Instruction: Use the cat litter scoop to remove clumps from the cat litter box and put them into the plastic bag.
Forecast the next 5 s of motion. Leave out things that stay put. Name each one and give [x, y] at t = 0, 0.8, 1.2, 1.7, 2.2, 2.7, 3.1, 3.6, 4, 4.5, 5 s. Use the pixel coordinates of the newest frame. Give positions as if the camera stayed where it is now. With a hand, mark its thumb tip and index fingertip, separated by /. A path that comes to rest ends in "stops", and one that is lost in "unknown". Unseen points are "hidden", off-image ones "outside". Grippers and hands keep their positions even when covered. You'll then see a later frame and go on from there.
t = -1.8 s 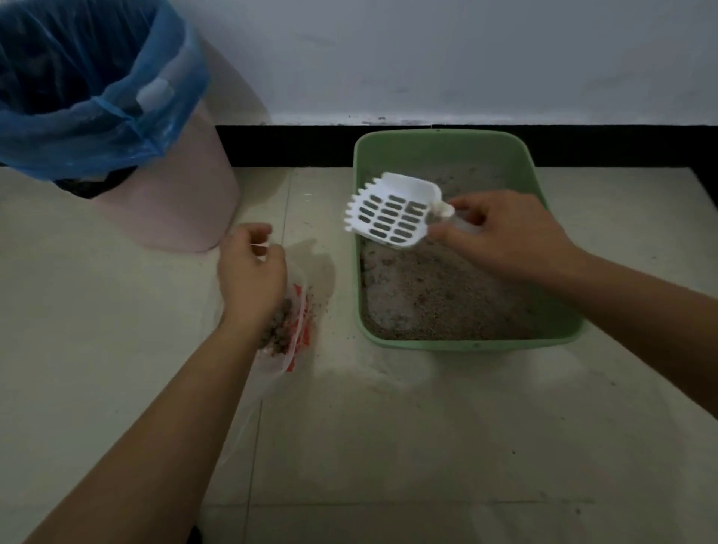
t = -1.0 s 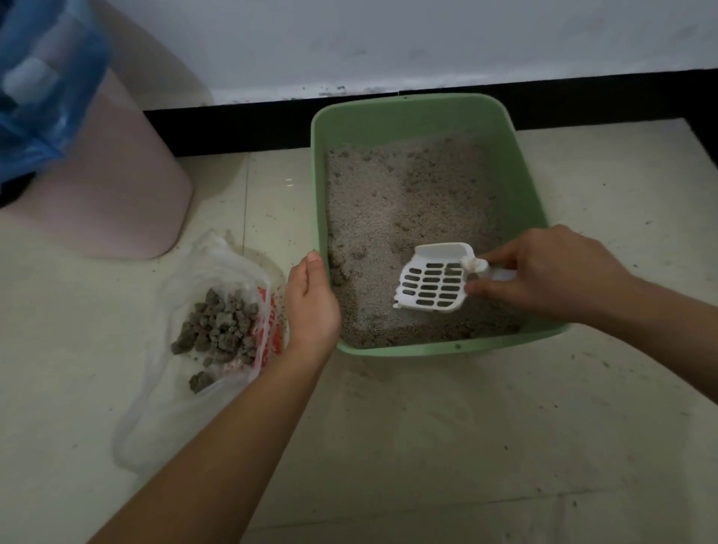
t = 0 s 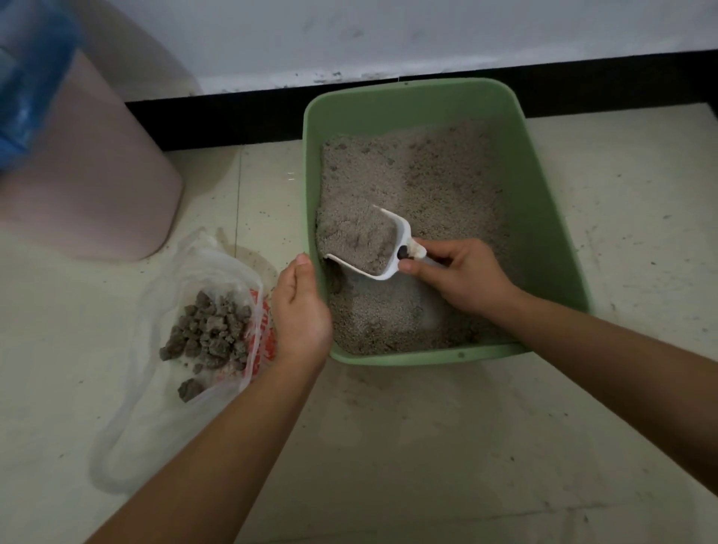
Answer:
white slotted litter scoop: [376, 245] [385, 249] [385, 268] [380, 275] [380, 251] [217, 325] [229, 294] [462, 231] [478, 309] [401, 290] [404, 261]
translucent plastic bag with red print: [196, 350] [196, 350] [196, 350] [196, 350] [217, 358] [203, 357] [207, 359] [192, 335] stops
left hand: [301, 256]/[303, 247] [301, 256]/[307, 245] [302, 256]/[319, 252] [302, 256]/[328, 259] [212, 261]/[208, 229] [116, 297]/[116, 271] [135, 291]/[135, 266] [291, 228]/[290, 225] [306, 198]/[315, 216] [304, 203]/[319, 224] [302, 202]/[321, 212]
right hand: [402, 266]/[401, 241] [422, 267]/[414, 242] [422, 283]/[411, 254] [420, 285]/[409, 259] [424, 263]/[415, 243] [277, 324]/[254, 314] [287, 294]/[272, 279] [487, 226]/[500, 208] [502, 298]/[529, 303] [404, 291]/[417, 298] [420, 266]/[418, 264]

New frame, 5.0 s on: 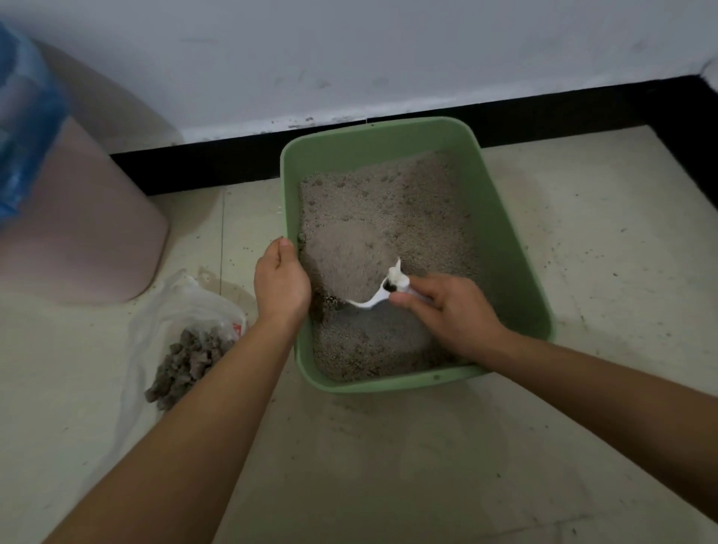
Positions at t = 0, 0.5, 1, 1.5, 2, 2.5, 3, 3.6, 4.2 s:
white slotted litter scoop: [379, 288] [394, 270] [370, 316] [364, 325] [362, 329] [292, 255] [188, 371] [388, 293] [370, 361]
translucent plastic bag with red print: [179, 372] [179, 372] [179, 372] [179, 372] [179, 372] [194, 387] [186, 407] [177, 398] [177, 398]
left hand: [281, 239]/[300, 246] [278, 240]/[297, 257] [279, 239]/[299, 251] [280, 240]/[299, 257] [279, 240]/[301, 253] [149, 316]/[126, 281] [97, 344]/[82, 317] [274, 285]/[276, 279] [283, 293]/[294, 287]
right hand: [394, 293]/[393, 290] [433, 297]/[425, 272] [415, 324]/[399, 306] [413, 330]/[393, 305] [410, 335]/[391, 311] [338, 278]/[331, 261] [252, 362]/[230, 357] [443, 299]/[439, 283] [419, 352]/[437, 364]

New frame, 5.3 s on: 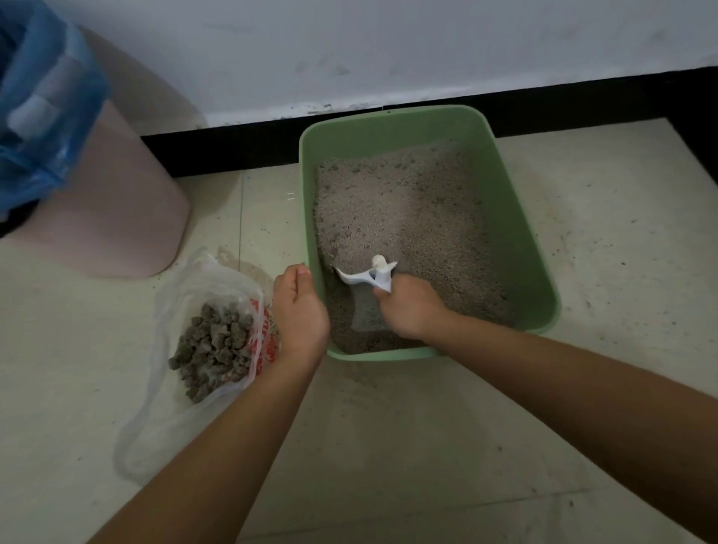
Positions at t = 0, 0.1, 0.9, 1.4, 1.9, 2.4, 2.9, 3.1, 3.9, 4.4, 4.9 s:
white slotted litter scoop: [368, 274] [363, 261] [371, 265] [371, 267] [369, 270] [368, 272] [306, 239] [228, 271] [358, 201] [382, 265] [370, 284]
translucent plastic bag with red print: [202, 361] [202, 361] [202, 361] [202, 361] [202, 361] [202, 361] [218, 363] [208, 368] [229, 355] [201, 340] [201, 340]
left hand: [297, 267]/[309, 265] [298, 268]/[308, 265] [298, 267]/[308, 266] [298, 267]/[312, 268] [298, 267]/[315, 271] [299, 267]/[316, 270] [205, 278]/[181, 245] [175, 327]/[135, 282] [211, 249]/[206, 231] [299, 217]/[313, 238] [299, 215]/[312, 235]
right hand: [377, 282]/[385, 298] [369, 271]/[373, 284] [412, 294]/[426, 295] [417, 293]/[428, 292] [418, 297]/[426, 295] [419, 302]/[426, 303] [353, 279]/[358, 279] [268, 299]/[279, 298] [388, 227]/[387, 228] [411, 288]/[412, 315] [408, 324]/[405, 339]

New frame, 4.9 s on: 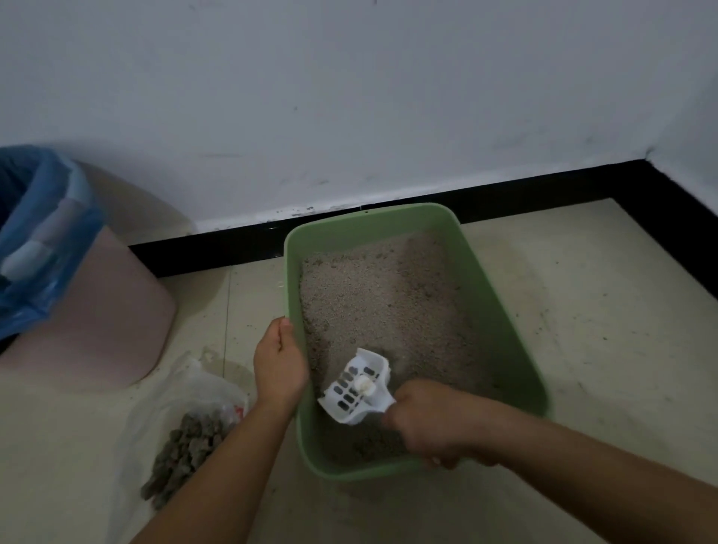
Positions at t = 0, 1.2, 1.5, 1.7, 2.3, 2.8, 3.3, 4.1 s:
white slotted litter scoop: [358, 389] [348, 305] [375, 317] [372, 349] [367, 396] [366, 392] [360, 372] [191, 443]
translucent plastic bag with red print: [177, 451] [177, 451] [177, 451] [177, 451] [177, 451] [177, 451] [177, 451] [183, 493]
left hand: [284, 318]/[298, 335] [282, 318]/[296, 336] [283, 319]/[296, 338] [287, 330]/[302, 334] [284, 332]/[296, 333] [285, 332]/[295, 331] [272, 342]/[290, 339] [102, 433]/[88, 407]
right hand: [400, 434]/[399, 450] [357, 325]/[373, 352] [394, 355]/[418, 380] [404, 381]/[432, 395] [402, 413]/[437, 416] [403, 410]/[432, 409] [394, 397]/[431, 403] [254, 450]/[246, 440]

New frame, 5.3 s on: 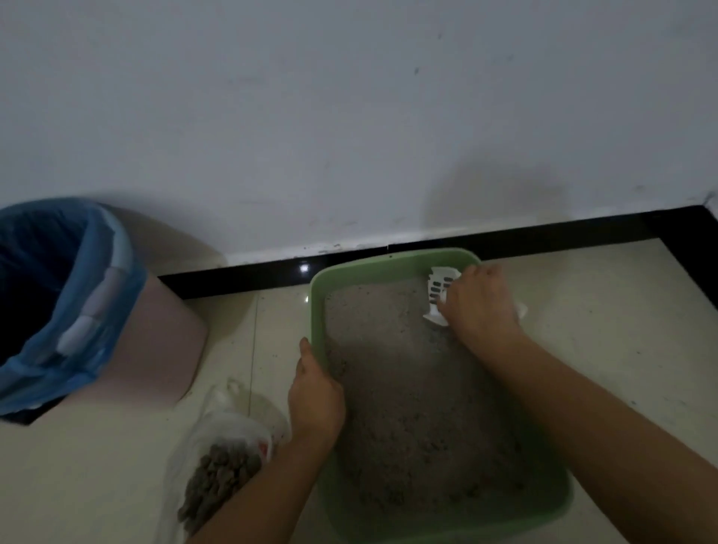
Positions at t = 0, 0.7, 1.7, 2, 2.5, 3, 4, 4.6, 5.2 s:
white slotted litter scoop: [443, 296] [423, 303] [393, 339] [418, 369] [454, 431] [414, 472] [387, 469] [388, 462] [383, 460]
left hand: [321, 377]/[295, 336] [324, 372]/[300, 337] [320, 363]/[303, 340] [321, 364]/[301, 339] [315, 402]/[305, 375] [320, 401]/[310, 378] [304, 405]/[326, 384] [300, 413]/[333, 399] [300, 414]/[335, 406]
right hand: [455, 302]/[468, 294] [428, 301]/[429, 288] [420, 354]/[418, 324] [467, 386]/[445, 338] [466, 427]/[456, 398] [415, 464]/[403, 448] [421, 478]/[405, 451] [422, 465]/[407, 432] [417, 462]/[405, 429]

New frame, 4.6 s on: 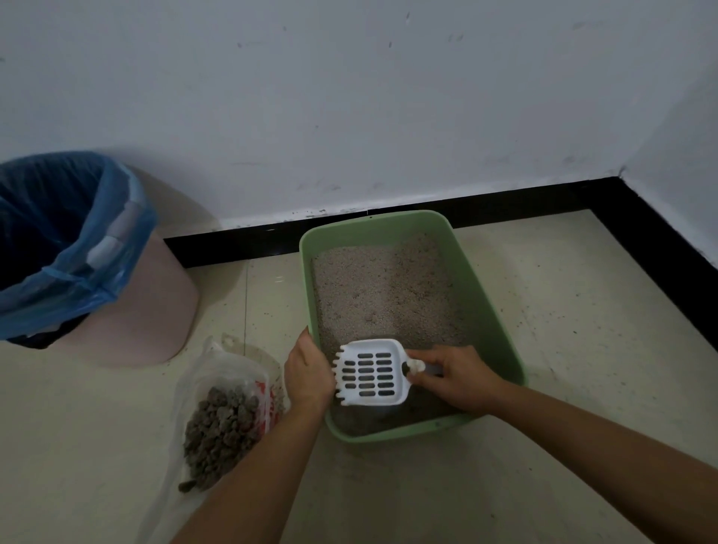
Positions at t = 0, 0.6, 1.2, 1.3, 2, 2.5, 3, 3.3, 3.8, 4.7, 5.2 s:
white slotted litter scoop: [377, 372] [373, 371] [429, 332] [440, 350] [410, 386] [383, 394] [371, 364] [370, 353] [369, 356] [216, 413] [335, 304]
translucent plastic bag with red print: [215, 437] [215, 437] [215, 437] [215, 437] [215, 437] [215, 437] [215, 437] [215, 437] [215, 437] [227, 448] [247, 436]
left hand: [300, 331]/[325, 334] [300, 332]/[328, 338] [319, 341]/[309, 330] [320, 343]/[306, 330] [308, 343]/[305, 332] [303, 342]/[307, 333] [301, 341]/[310, 332] [302, 342]/[308, 334] [305, 340]/[335, 344] [154, 402]/[143, 383] [234, 343]/[226, 327]
right hand: [406, 369]/[392, 348] [402, 368]/[390, 346] [447, 318]/[450, 310] [458, 339]/[462, 325] [421, 373]/[411, 366] [404, 380]/[400, 381] [400, 372]/[390, 354] [399, 361]/[390, 338] [397, 360]/[388, 338] [270, 414]/[250, 388] [356, 316]/[368, 307]

